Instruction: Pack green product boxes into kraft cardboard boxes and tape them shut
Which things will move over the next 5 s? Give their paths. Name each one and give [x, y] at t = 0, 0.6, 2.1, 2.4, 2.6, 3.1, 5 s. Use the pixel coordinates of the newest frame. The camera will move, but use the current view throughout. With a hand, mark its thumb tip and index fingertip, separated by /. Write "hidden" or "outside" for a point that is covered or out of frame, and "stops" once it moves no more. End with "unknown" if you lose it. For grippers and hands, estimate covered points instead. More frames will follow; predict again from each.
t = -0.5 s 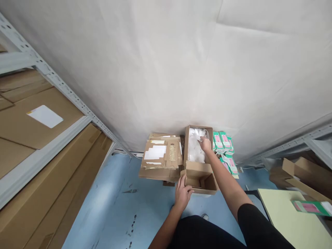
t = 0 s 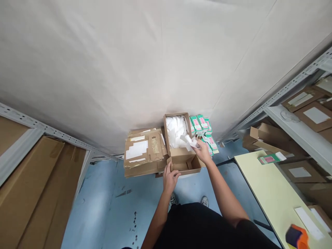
small kraft cardboard box: [185, 163] [222, 166] [294, 171] [294, 171] [294, 171] [294, 171] [284, 184]
green product box: [271, 158] [271, 158] [271, 158] [266, 152] [266, 151] [282, 160] [261, 183]
crumpled white packing paper: [188, 142] [227, 160] [310, 167] [310, 167] [310, 167] [310, 167] hidden
left hand: [179, 173]/[179, 173] [210, 173]/[209, 173] [270, 159]/[272, 157] [275, 149]/[271, 145] [272, 147]/[271, 143] [282, 146]/[280, 143] [258, 183]/[257, 186]
right hand: [191, 146]/[190, 144] [226, 168]/[225, 158] [296, 162]/[291, 161] [283, 151]/[277, 149] [282, 151]/[277, 150] [304, 165]/[302, 166] [300, 195]/[298, 188]

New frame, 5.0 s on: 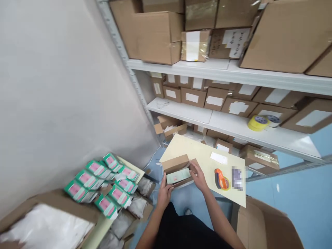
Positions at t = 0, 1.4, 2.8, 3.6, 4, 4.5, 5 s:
small kraft cardboard box: [178, 173] outside [107, 242] [191, 171] [198, 157] [193, 157] [195, 158]
green product box: [178, 176] outside hidden hidden hidden hidden hidden
crumpled white packing paper: hidden [62, 240] [113, 240] [191, 173] [198, 159] stops
left hand: [171, 187]/[174, 187] outside outside [181, 184]/[182, 186] [187, 163]/[188, 165] [181, 159]/[185, 157] [185, 159]/[188, 154]
right hand: [190, 170]/[190, 162] outside/[55, 236] [122, 234]/[115, 224] [203, 175]/[203, 165] [207, 169]/[208, 160] [202, 169]/[206, 160] [204, 171]/[211, 164]

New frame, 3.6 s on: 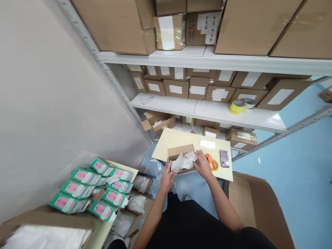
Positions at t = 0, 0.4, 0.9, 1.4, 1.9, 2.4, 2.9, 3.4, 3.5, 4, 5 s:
small kraft cardboard box: [183, 160] [189, 147] [185, 148] [187, 149] [187, 148] [185, 145] [187, 146] [187, 147] [187, 148] [185, 148] [191, 152]
crumpled white packing paper: [183, 162] [188, 148] [186, 148] [187, 149] [188, 148] [186, 146] [187, 145] hidden hidden hidden hidden
left hand: [175, 173]/[176, 175] [179, 154]/[180, 156] [173, 151]/[177, 149] [177, 150]/[179, 145] [174, 157]/[180, 150] [177, 150]/[179, 148] [179, 144]/[180, 134] [183, 141]/[181, 136] [182, 143]/[183, 140] [180, 145]/[177, 141] [187, 149]/[181, 144]
right hand: [194, 161]/[193, 153] [197, 155]/[198, 147] [193, 156]/[196, 148] [196, 158]/[201, 151] [196, 154]/[202, 151] [192, 153]/[195, 151] [194, 152]/[201, 151] [196, 152]/[201, 151] [196, 152]/[202, 152] [208, 159]/[211, 156] [210, 160]/[212, 158]

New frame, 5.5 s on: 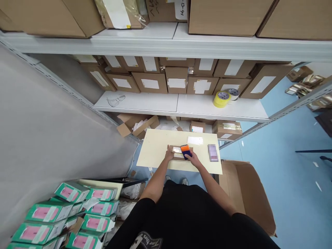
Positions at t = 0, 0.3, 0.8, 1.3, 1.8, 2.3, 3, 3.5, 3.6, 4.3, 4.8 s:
right hand: [185, 154]/[185, 152] [188, 158]/[187, 155] [187, 160]/[187, 156] [187, 160]/[187, 157] [187, 161]/[186, 157] [187, 159]/[187, 157] [193, 156]/[193, 153] [186, 154]/[189, 153] [184, 154]/[188, 153] [182, 152]/[187, 152] [181, 152]/[187, 152]

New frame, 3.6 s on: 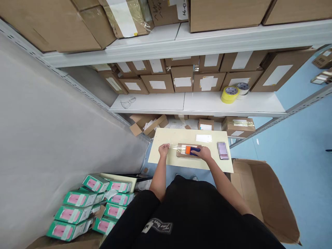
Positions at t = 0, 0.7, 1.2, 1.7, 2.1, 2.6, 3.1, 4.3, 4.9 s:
small kraft cardboard box: [188, 151] [189, 151] [189, 151] [189, 150] [182, 148] [168, 146] [182, 151] [178, 151] [185, 152]
orange and blue tape dispenser: [192, 150] [191, 150] [191, 149] [207, 150] [204, 150] [172, 144] [186, 150] [177, 147] [210, 163]
right hand: [192, 151]/[197, 149] [190, 149]/[195, 149] [190, 148]/[195, 149] [203, 150]/[212, 149] [201, 149]/[209, 151] [168, 145]/[176, 144] [185, 149]/[191, 151] [175, 147]/[180, 147] [209, 162]/[213, 165]

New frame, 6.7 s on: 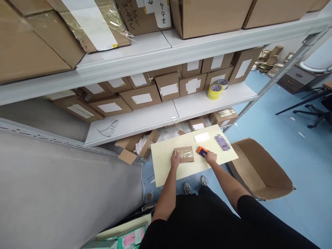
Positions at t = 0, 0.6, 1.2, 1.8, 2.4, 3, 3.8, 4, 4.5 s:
small kraft cardboard box: [184, 154] [185, 154] [189, 146] [187, 147] [188, 147] [199, 144] stops
white label strip: [202, 137] [202, 137] [202, 137] [201, 137] [202, 135] [218, 132] [220, 131] [215, 134] [215, 134]
white square label: hidden hidden hidden hidden hidden [210, 133] [210, 137] [208, 143] [195, 139]
left hand: [177, 151]/[177, 150] [179, 151]/[176, 148] [192, 159]/[190, 149] [190, 164]/[188, 152] [190, 159]/[187, 151] [210, 133]/[207, 134] [208, 139]/[205, 138] [208, 146]/[202, 143] [197, 141]/[195, 143]
right hand: [204, 153]/[206, 154] [192, 156]/[189, 152] [201, 149]/[200, 140] [203, 138]/[207, 138] [209, 137]/[209, 139] [223, 132]/[223, 136] [217, 135]/[216, 135] [209, 137]/[209, 139] [208, 143]/[206, 144]

